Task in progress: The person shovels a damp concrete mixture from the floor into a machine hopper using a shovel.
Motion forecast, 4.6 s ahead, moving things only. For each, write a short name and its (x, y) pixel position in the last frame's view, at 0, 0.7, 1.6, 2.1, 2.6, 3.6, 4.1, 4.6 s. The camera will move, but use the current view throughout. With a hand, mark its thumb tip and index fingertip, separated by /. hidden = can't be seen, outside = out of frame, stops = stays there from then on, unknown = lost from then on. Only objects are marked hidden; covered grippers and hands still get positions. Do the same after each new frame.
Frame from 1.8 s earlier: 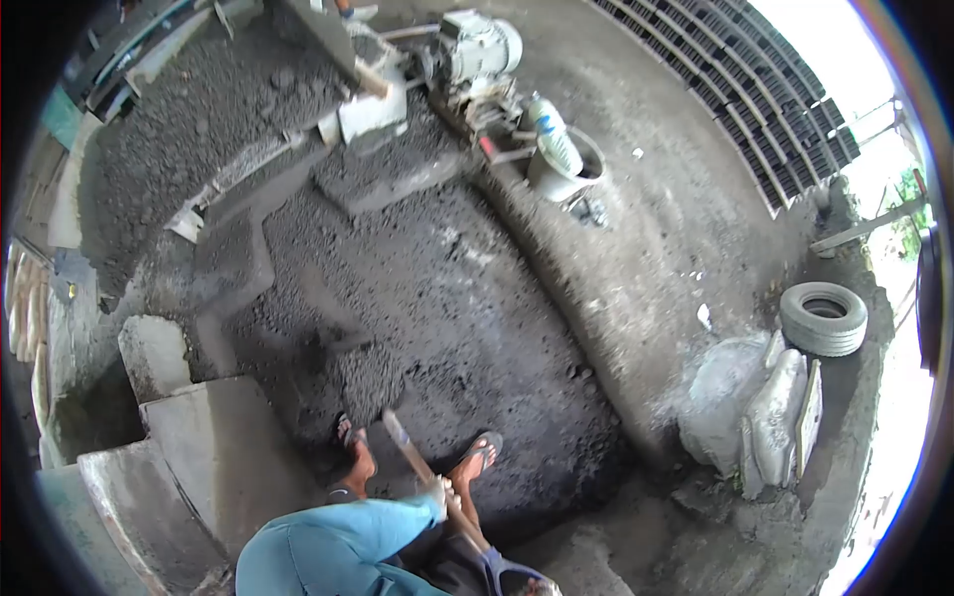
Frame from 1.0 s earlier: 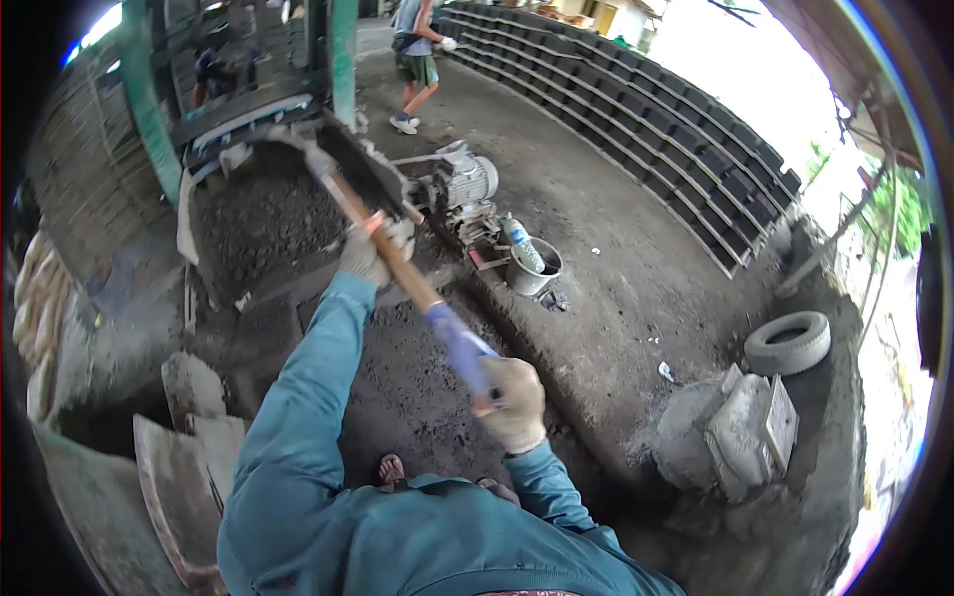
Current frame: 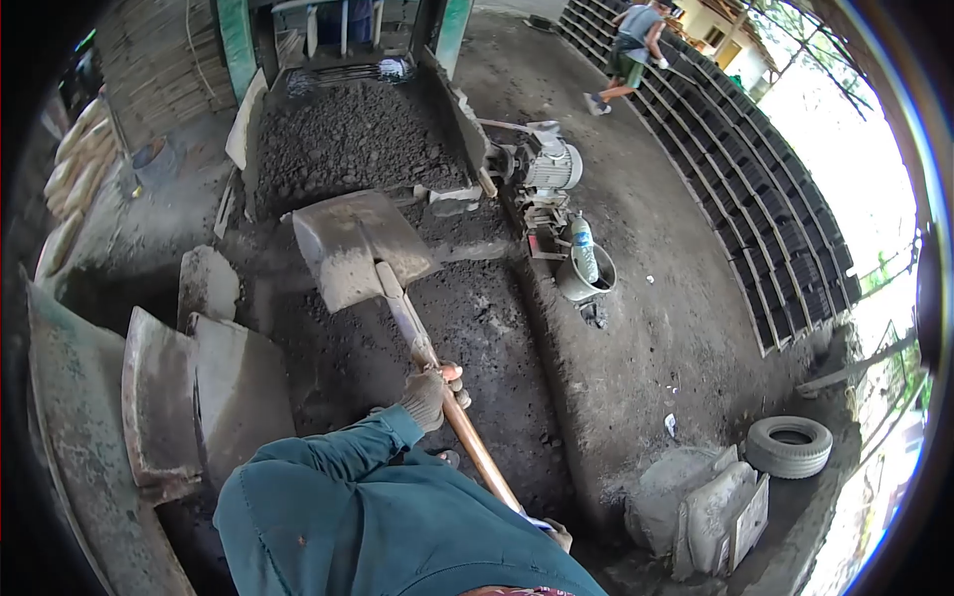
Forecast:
shovel with wooden shaft and blue D-grip: (425, 358) (379, 193) (463, 256) (430, 110) (454, 216) (385, 175) (375, 200) (478, 355)
left hand: (456, 366)/(453, 368) (384, 161)/(381, 167) (481, 246)/(482, 246) (416, 80)/(424, 89) (417, 190)/(474, 209) (391, 152)/(388, 162) (379, 152)/(375, 161) (489, 353)/(494, 363)
right hand: (543, 525)/(546, 513) (499, 372)/(514, 363) (586, 476)/(582, 474) (602, 235)/(632, 243) (914, 329)/(918, 308) (532, 335)/(527, 338) (455, 365)/(450, 364) (508, 537)/(519, 531)

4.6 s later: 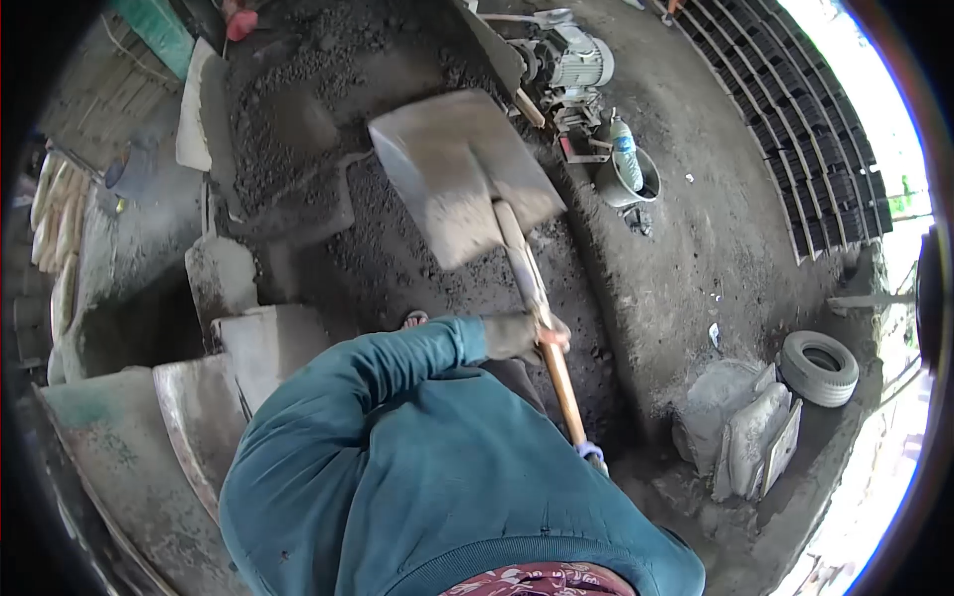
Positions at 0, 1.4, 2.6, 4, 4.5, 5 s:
shovel with wooden shaft and blue D-grip: (534, 298) (412, 221) (502, 335) (439, 235) (472, 302) (518, 400)
left hand: (565, 338)/(568, 342) (437, 218)/(440, 221) (505, 330)/(509, 340) (369, 334)/(372, 339) (471, 296)/(472, 307) (532, 411)/(533, 413)
right hand: (572, 470)/(580, 461) (528, 205)/(527, 204) (599, 420)/(603, 407) (470, 307)/(473, 308) (522, 392)/(521, 392) (592, 484)/(588, 481)

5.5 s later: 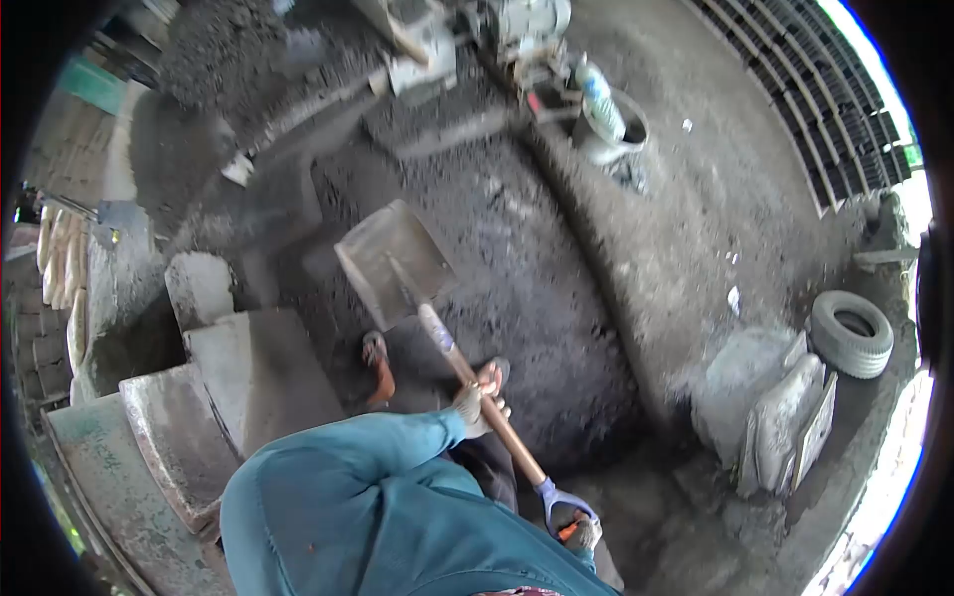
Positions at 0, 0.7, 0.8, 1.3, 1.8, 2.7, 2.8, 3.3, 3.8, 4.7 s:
shovel with wooden shaft and blue D-grip: (459, 365) (328, 254) (320, 245) (339, 228) (386, 279) (371, 411) (384, 467) (301, 588) outside (492, 580)
left hand: (495, 383)/(494, 389) (351, 271)/(357, 283) (334, 270)/(344, 281) (305, 374)/(309, 380) (402, 302)/(406, 313) (438, 364)/(443, 369) (433, 385)/(439, 389) (344, 452)/(346, 457) (380, 549)/(387, 548) (506, 541)/(512, 535)
right hand: (576, 515)/(574, 513) (351, 346)/(357, 342) (333, 327)/(342, 321) (378, 306)/(379, 307) (441, 403)/(442, 400) (605, 444)/(602, 451) (628, 446)/(626, 439) (371, 587)/(343, 574) (333, 590)/(307, 561) (272, 481)/(273, 476)

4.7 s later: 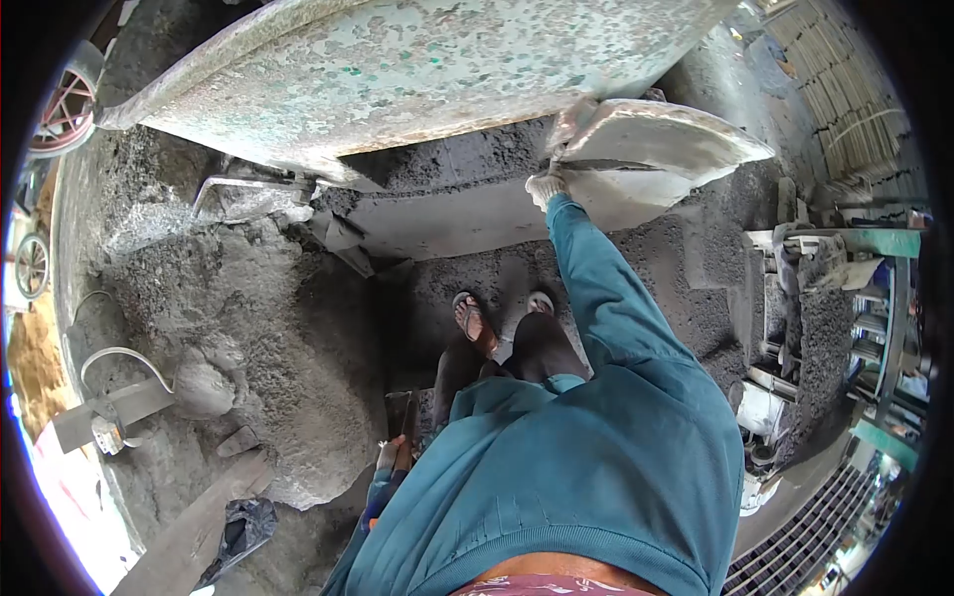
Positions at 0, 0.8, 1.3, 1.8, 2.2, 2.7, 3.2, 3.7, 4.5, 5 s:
shovel with wooden shaft and blue D-grip: (396, 454) (466, 438) (446, 437) (437, 419) (454, 417) (463, 423) (468, 431) (441, 426) (441, 426) (465, 436)
curved hinged metal mixer door: (656, 142) (656, 142) (656, 142) (656, 142) (648, 131) (640, 169) (545, 243) (467, 152) (456, 150) (465, 163)
bent metal latch rod: (238, 182) (238, 182) (238, 182) (238, 182) (238, 182) (238, 182) (238, 182) (238, 182) (283, 187) (335, 193)
left hand: (402, 433)/(409, 440) (468, 446)/(475, 450) (453, 462)/(459, 466) (440, 440)/(444, 445) (457, 428)/(459, 433) (469, 420)/(470, 425) (471, 418)/(473, 423) (289, 243)/(296, 243) (268, 196)/(275, 182) (462, 409)/(466, 412)
right hand: (541, 186)/(542, 187) (544, 201)/(533, 184) (328, 247)/(326, 254) (514, 241)/(516, 238) (703, 121)/(713, 97) (711, 191)/(708, 189) (546, 294)/(563, 283) (404, 178)/(433, 175) (398, 162)/(423, 162) (402, 162)/(422, 156)

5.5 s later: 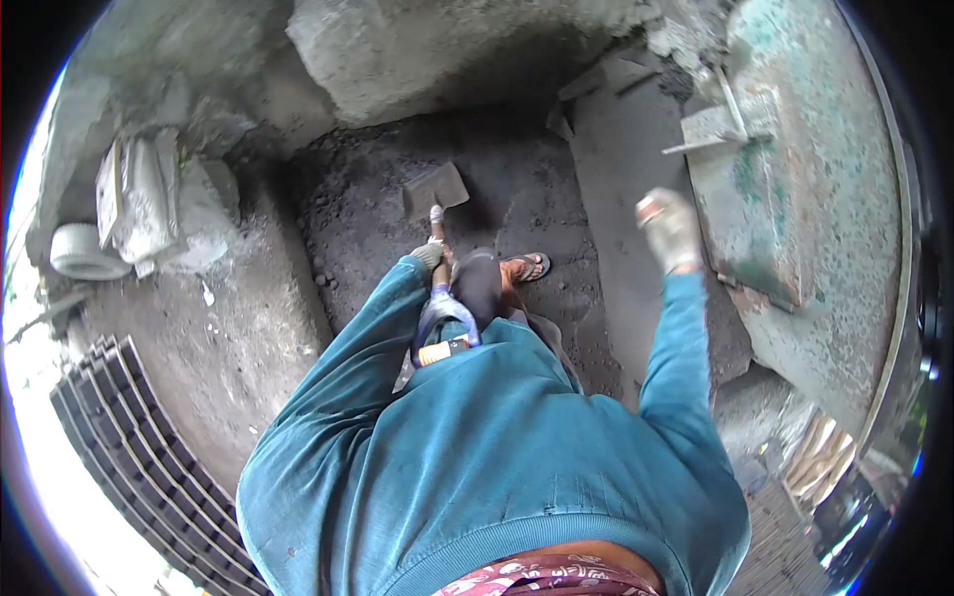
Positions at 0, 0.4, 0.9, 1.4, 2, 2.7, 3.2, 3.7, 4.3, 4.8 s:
shovel with wooden shaft and blue D-grip: (440, 261) (317, 347) (254, 391) (212, 334) (161, 283) (154, 227) (148, 169) (401, 105) (295, 118) (326, 140)
left hand: (448, 247)/(447, 255) (396, 246)/(402, 251) (332, 321)/(339, 317) (290, 307)/(294, 307) (260, 212)/(262, 216) (240, 184)/(248, 172) (266, 164)/(278, 160) (443, 113)/(444, 114) (341, 141)/(343, 138) (366, 158)/(370, 155)
right hand: (645, 204)/(644, 204) (378, 369)/(392, 305) (314, 325)/(289, 301) (232, 266)/(225, 250) (177, 165)/(180, 162) (164, 147)/(166, 140) (228, 72)/(234, 75) (571, 56)/(567, 56) (403, 86)/(408, 81) (489, 92)/(490, 88)

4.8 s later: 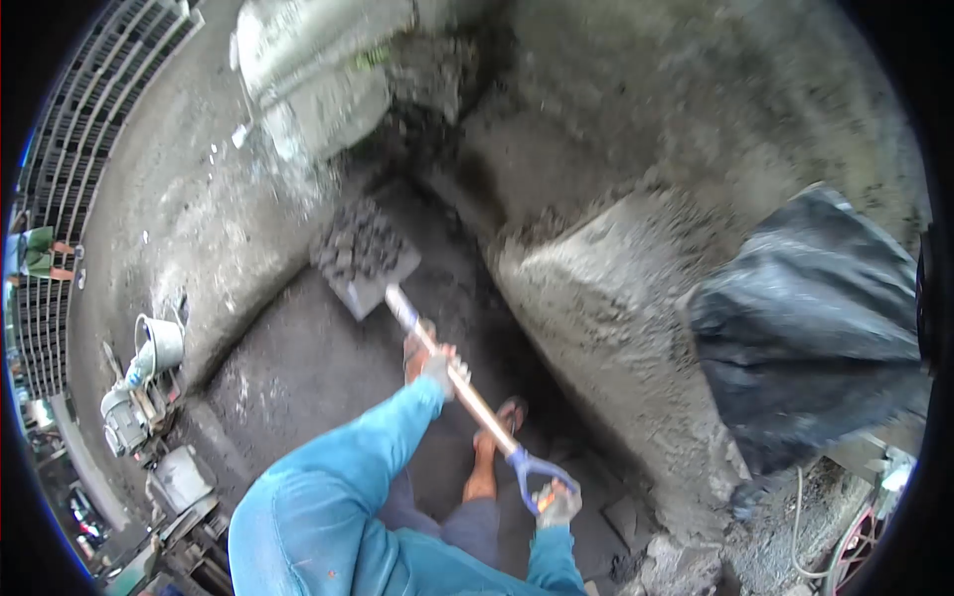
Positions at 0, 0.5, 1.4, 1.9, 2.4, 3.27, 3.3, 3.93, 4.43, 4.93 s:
shovel with wooden shaft and blue D-grip: (440, 362) (433, 378) (418, 416) (453, 407) (414, 361) (313, 340) (287, 301) (225, 412) (148, 463) (42, 378)

